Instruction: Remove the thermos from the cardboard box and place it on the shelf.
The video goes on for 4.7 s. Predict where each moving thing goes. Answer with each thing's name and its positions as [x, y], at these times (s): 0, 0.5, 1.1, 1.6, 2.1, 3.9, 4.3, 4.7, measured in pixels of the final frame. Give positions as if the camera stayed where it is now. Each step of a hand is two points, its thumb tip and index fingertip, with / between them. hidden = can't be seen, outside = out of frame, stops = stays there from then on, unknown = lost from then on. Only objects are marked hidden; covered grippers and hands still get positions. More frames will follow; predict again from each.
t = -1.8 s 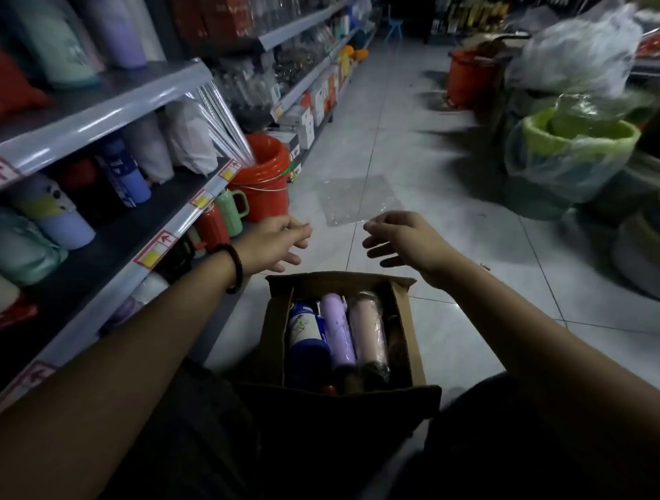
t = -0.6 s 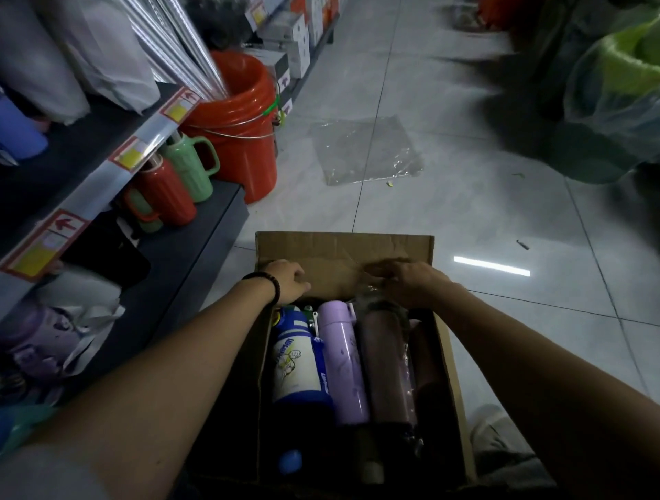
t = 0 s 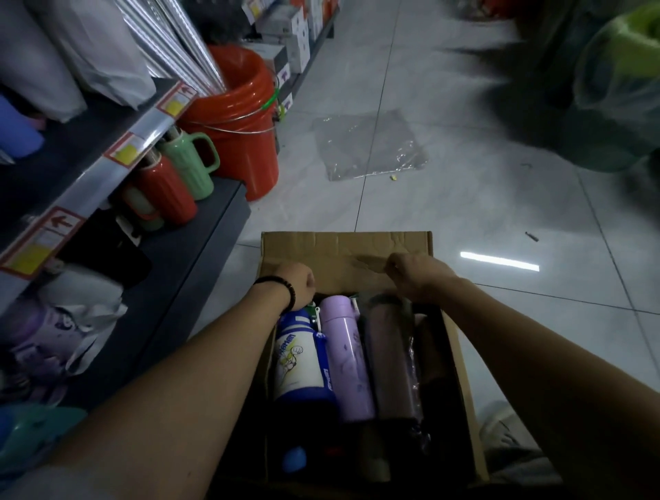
cardboard box: [356, 371] [352, 363] [359, 385] [351, 370] [349, 379] [354, 377] [362, 374] [362, 374]
left hand: [311, 287]/[311, 289] [309, 343]/[314, 314] [337, 421]/[255, 368] [253, 423]/[240, 404] [243, 444]/[227, 390] outside/[322, 495] [355, 486]/[358, 471] [365, 410]/[348, 423]
right hand: [387, 268]/[393, 269] [424, 343]/[424, 319] [414, 387]/[448, 375] [439, 399]/[451, 399] [434, 413]/[452, 397] [399, 485]/[417, 459] [388, 464]/[392, 442] [394, 358]/[405, 367]

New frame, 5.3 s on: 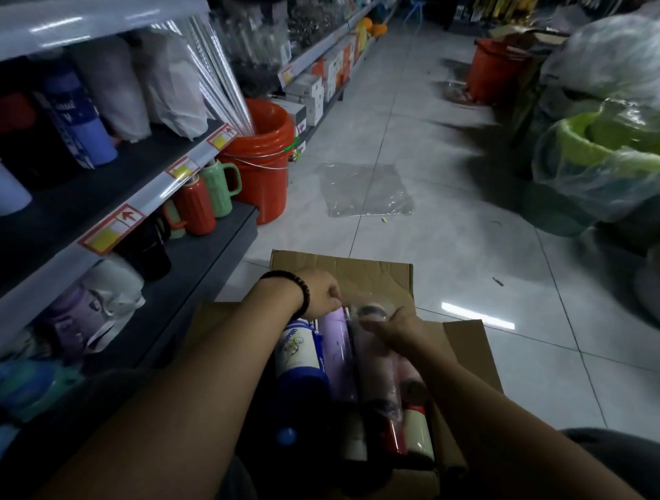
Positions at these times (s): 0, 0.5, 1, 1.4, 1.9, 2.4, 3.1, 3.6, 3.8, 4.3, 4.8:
plastic-wrapped pale pink thermos: [376, 361] [377, 360] [345, 263] [294, 200] [186, 69] outside outside outside outside outside outside
left hand: [339, 300]/[338, 303] [347, 295]/[347, 293] [352, 253]/[325, 237] [306, 200]/[293, 168] [195, 92]/[168, 38] outside outside outside outside outside outside
right hand: [362, 319]/[387, 330] [355, 324]/[383, 326] [342, 240]/[357, 224] [296, 176]/[309, 156] [128, 65]/[197, 52] outside outside outside outside outside outside

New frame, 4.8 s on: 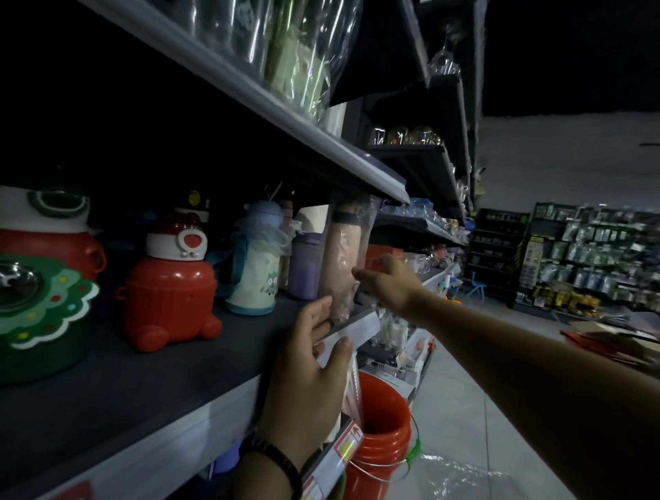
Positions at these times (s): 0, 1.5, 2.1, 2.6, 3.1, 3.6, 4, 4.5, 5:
plastic-wrapped pale pink thermos: [342, 260] [329, 269] stops
left hand: [345, 336]/[335, 295] outside unknown
right hand: [351, 265]/[364, 270] outside outside outside outside outside unknown

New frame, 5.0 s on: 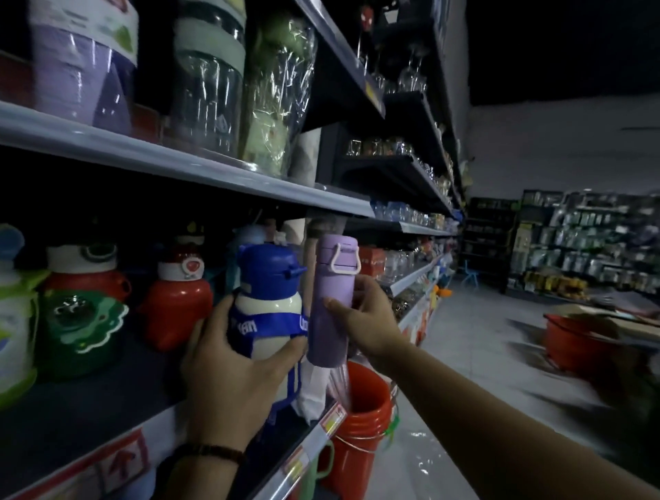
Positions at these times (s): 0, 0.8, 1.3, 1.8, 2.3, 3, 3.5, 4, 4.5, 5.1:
blue and white thermos with strap: [268, 325] [254, 292] [262, 293] [264, 292] [264, 289] [264, 295] [264, 295] [273, 284] [264, 285] [264, 285]
lilac thermos: [332, 301] [303, 275] [299, 277] stops
left hand: [309, 347]/[258, 296] [280, 295]/[244, 270] [291, 302]/[244, 265] [289, 325]/[247, 264] [314, 315]/[297, 302] [264, 214]/[255, 227] [262, 234]/[258, 233] [277, 280]/[269, 259] [371, 390]/[377, 378] outside
right hand: [329, 301]/[342, 283] [295, 279]/[311, 258] [299, 283]/[312, 270] [293, 365]/[318, 354] [324, 315]/[320, 320] [283, 220]/[287, 238] [303, 235]/[303, 248] [323, 272]/[326, 284] [391, 375]/[393, 393] outside

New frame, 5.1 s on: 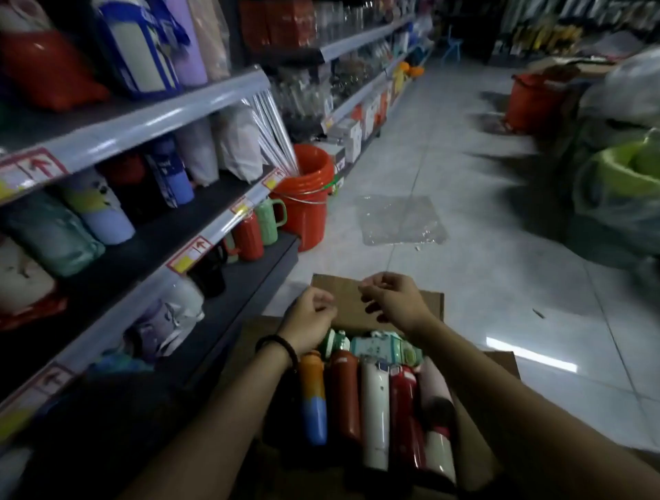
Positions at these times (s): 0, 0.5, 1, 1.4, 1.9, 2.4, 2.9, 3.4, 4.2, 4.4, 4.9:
orange and blue thermos: [313, 397] [312, 393] [306, 394] [300, 401] [304, 398] [298, 357] [268, 296] [134, 147] [28, 43] [45, 50] [67, 55]
rust-brown thermos: [346, 397] [346, 397] [337, 397] [330, 399] [333, 395] [328, 359] [304, 288] [189, 142] [85, 33] [98, 42] [114, 45]
left hand: [332, 309]/[332, 303] [327, 394]/[299, 385] [323, 401]/[298, 400] [316, 399]/[294, 401] [322, 402]/[284, 380] [304, 340]/[288, 335] [280, 297]/[255, 271] [142, 129]/[98, 104] [26, 16]/outside [45, 29]/outside [68, 67]/outside
right hand: [364, 288]/[369, 295] [357, 372]/[365, 371] [328, 389]/[346, 381] [320, 397]/[341, 382] [319, 393]/[340, 371] [313, 350]/[323, 329] [293, 287]/[304, 253] [158, 139]/[180, 84] [47, 26]/outside [57, 24]/outside [92, 50]/[102, 8]

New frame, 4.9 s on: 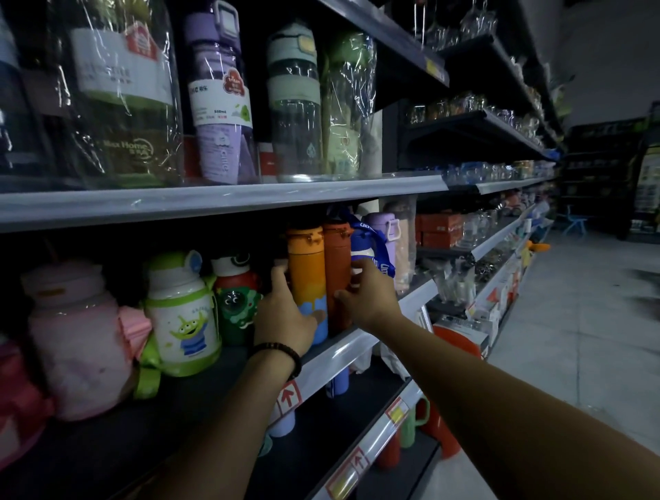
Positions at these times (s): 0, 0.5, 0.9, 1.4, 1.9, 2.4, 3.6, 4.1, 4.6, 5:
left hand: [324, 310]/[296, 271] [330, 320]/[289, 296] [387, 357]/[363, 336] outside outside outside outside outside outside outside
right hand: [339, 294]/[351, 265] [356, 301]/[366, 284] [390, 349]/[397, 343] outside outside outside outside outside outside outside

